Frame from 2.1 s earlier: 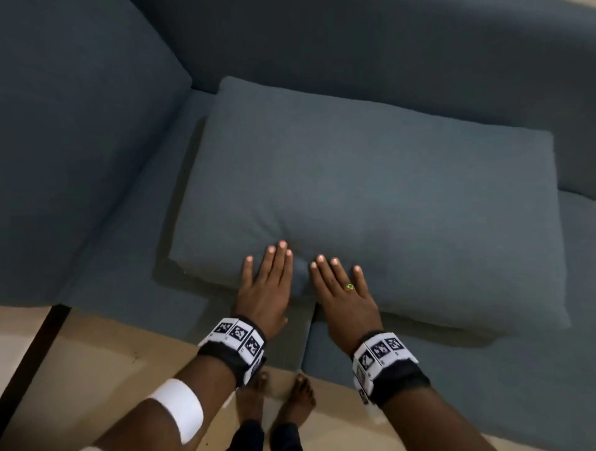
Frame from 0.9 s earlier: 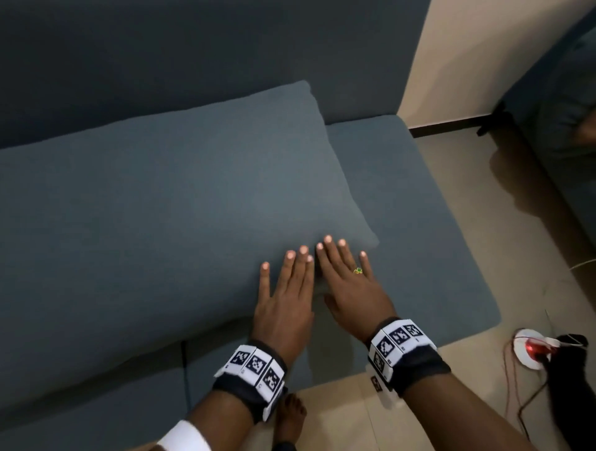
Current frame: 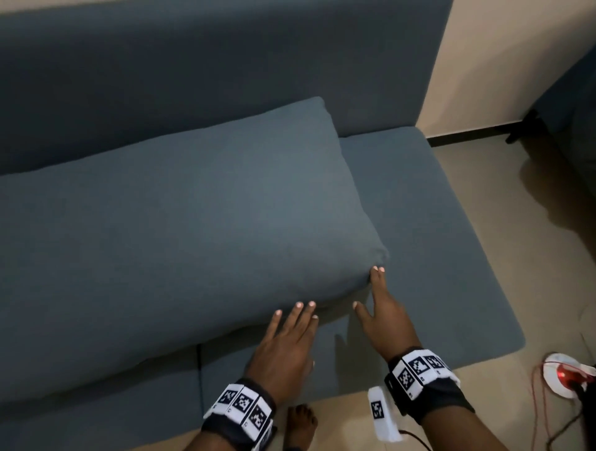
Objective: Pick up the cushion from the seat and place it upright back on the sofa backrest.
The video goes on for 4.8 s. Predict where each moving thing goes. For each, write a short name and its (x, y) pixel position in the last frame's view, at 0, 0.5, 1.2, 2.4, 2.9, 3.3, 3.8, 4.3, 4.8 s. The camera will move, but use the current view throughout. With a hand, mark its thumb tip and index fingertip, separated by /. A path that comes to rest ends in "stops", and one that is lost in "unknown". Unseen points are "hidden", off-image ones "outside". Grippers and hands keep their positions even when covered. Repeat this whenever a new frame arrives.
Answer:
grey-blue zippered sofa cushion: (177, 246) (177, 246) (183, 234) (91, 196) (98, 158) (73, 134) (65, 187) (3, 174) outside
left hand: (310, 376)/(313, 327) (150, 354)/(170, 356) (72, 356)/(98, 359) outside outside outside outside outside outside
right hand: (357, 303)/(375, 265) (260, 328)/(257, 338) (246, 311)/(238, 320) (113, 189)/(97, 218) (127, 118)/(122, 144) (79, 59)/(26, 79) (75, 107)/(49, 130) outside outside

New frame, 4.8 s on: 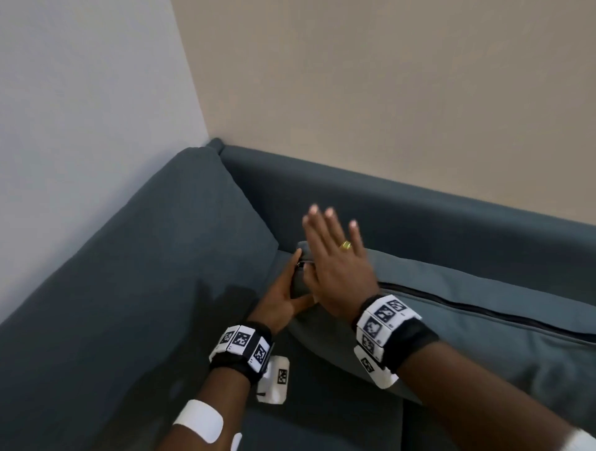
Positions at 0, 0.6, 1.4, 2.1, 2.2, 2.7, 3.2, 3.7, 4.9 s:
grey-blue zippered sofa cushion: (456, 339) (494, 334) (510, 341) (483, 342) (478, 342) (494, 346) (482, 344) (489, 340) outside
left hand: (320, 297)/(300, 251) (313, 269)/(314, 244) (394, 286)/(389, 254) (507, 376)/(478, 294) (509, 379)/(485, 296) (513, 384)/(521, 309) (539, 382)/(544, 312) (545, 374)/(555, 309) outside
right hand: (309, 258)/(312, 218) (362, 271)/(383, 229) (440, 320)/(443, 285) (543, 337)/(558, 300) (571, 321)/(592, 285) outside outside outside unknown

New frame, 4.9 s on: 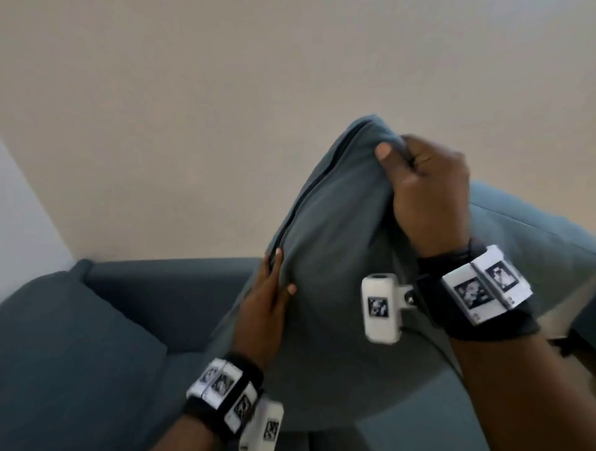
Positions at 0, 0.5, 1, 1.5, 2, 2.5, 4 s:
grey-blue zippered sofa cushion: (372, 302) (349, 343) (373, 367) (399, 401) (379, 389) (377, 365) (400, 374)
left hand: (296, 291)/(275, 251) (279, 317)/(235, 257) (247, 317)/(245, 287) (247, 325)/(251, 311) (244, 321)/(244, 304) (244, 316)/(239, 301) (368, 289)/(271, 239)
right hand: (379, 149)/(390, 177) (221, 294)/(240, 265) (234, 265)/(274, 188) (324, 305)/(344, 231) (430, 321)/(425, 255) (582, 259)/(579, 206) (469, 265)/(482, 239)

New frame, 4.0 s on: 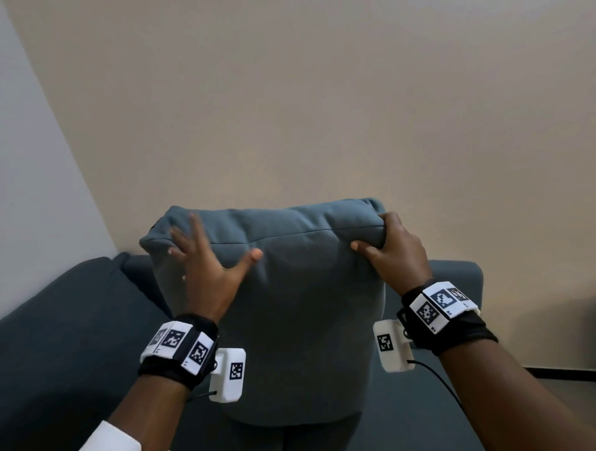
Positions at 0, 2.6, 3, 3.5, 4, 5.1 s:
grey-blue zippered sofa cushion: (284, 316) (223, 307) (308, 298) (322, 289) (347, 313) (363, 303)
left hand: (260, 250)/(199, 215) (77, 288)/(91, 291) (193, 348)/(205, 347) (239, 292)/(231, 247) (305, 285)/(263, 231) (312, 269)/(284, 236)
right hand: (354, 243)/(373, 225) (377, 289)/(370, 292) (416, 194)/(420, 206) (265, 266)/(270, 261) (287, 197)/(308, 161) (356, 213)/(372, 179)

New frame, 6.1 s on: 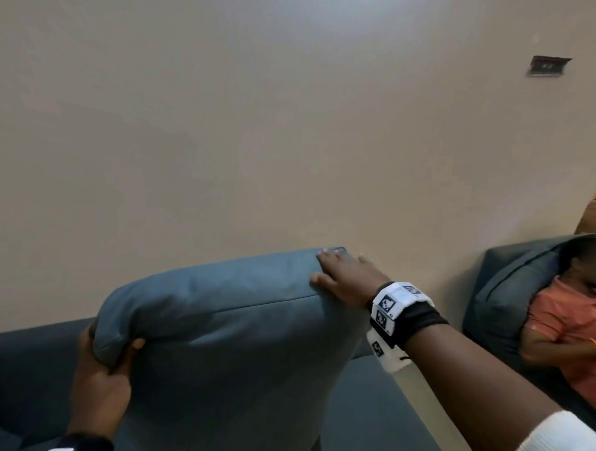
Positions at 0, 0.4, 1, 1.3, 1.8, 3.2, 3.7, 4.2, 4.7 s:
grey-blue zippered sofa cushion: (233, 367) (226, 365) (230, 358) (229, 347) (251, 311) (219, 421) (206, 431) (289, 368) (283, 357)
right hand: (313, 263)/(318, 244) (348, 269)/(353, 261) (326, 286)/(333, 275) (302, 280)/(308, 281) (297, 212)/(313, 238) (390, 349)/(403, 363) (363, 315)/(363, 329) (374, 271)/(377, 285) (334, 321)/(349, 309)

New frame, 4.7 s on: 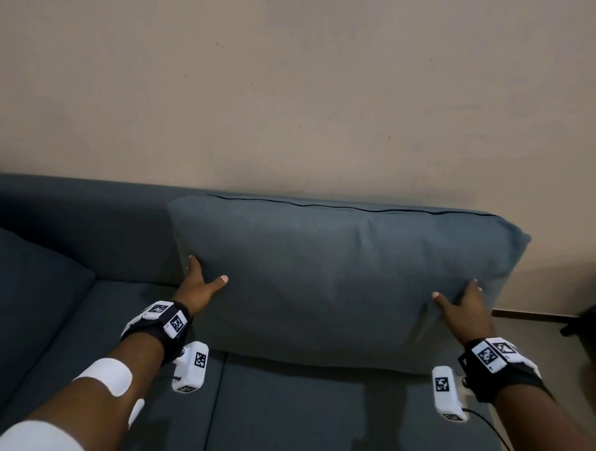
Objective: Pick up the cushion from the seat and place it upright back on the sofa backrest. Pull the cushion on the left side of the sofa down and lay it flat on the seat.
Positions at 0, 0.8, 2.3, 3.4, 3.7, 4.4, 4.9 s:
grey-blue zippered sofa cushion: (340, 284) (71, 297) stops
grey-blue sofa cushion: (33, 302) (33, 302) outside outside (29, 349) (142, 384) (123, 383)
left hand: (230, 274)/(191, 255) outside outside outside outside outside outside
right hand: (434, 296)/(466, 283) (14, 396)/(6, 394) outside outside outside outside/(20, 292) (101, 350)/(172, 336)

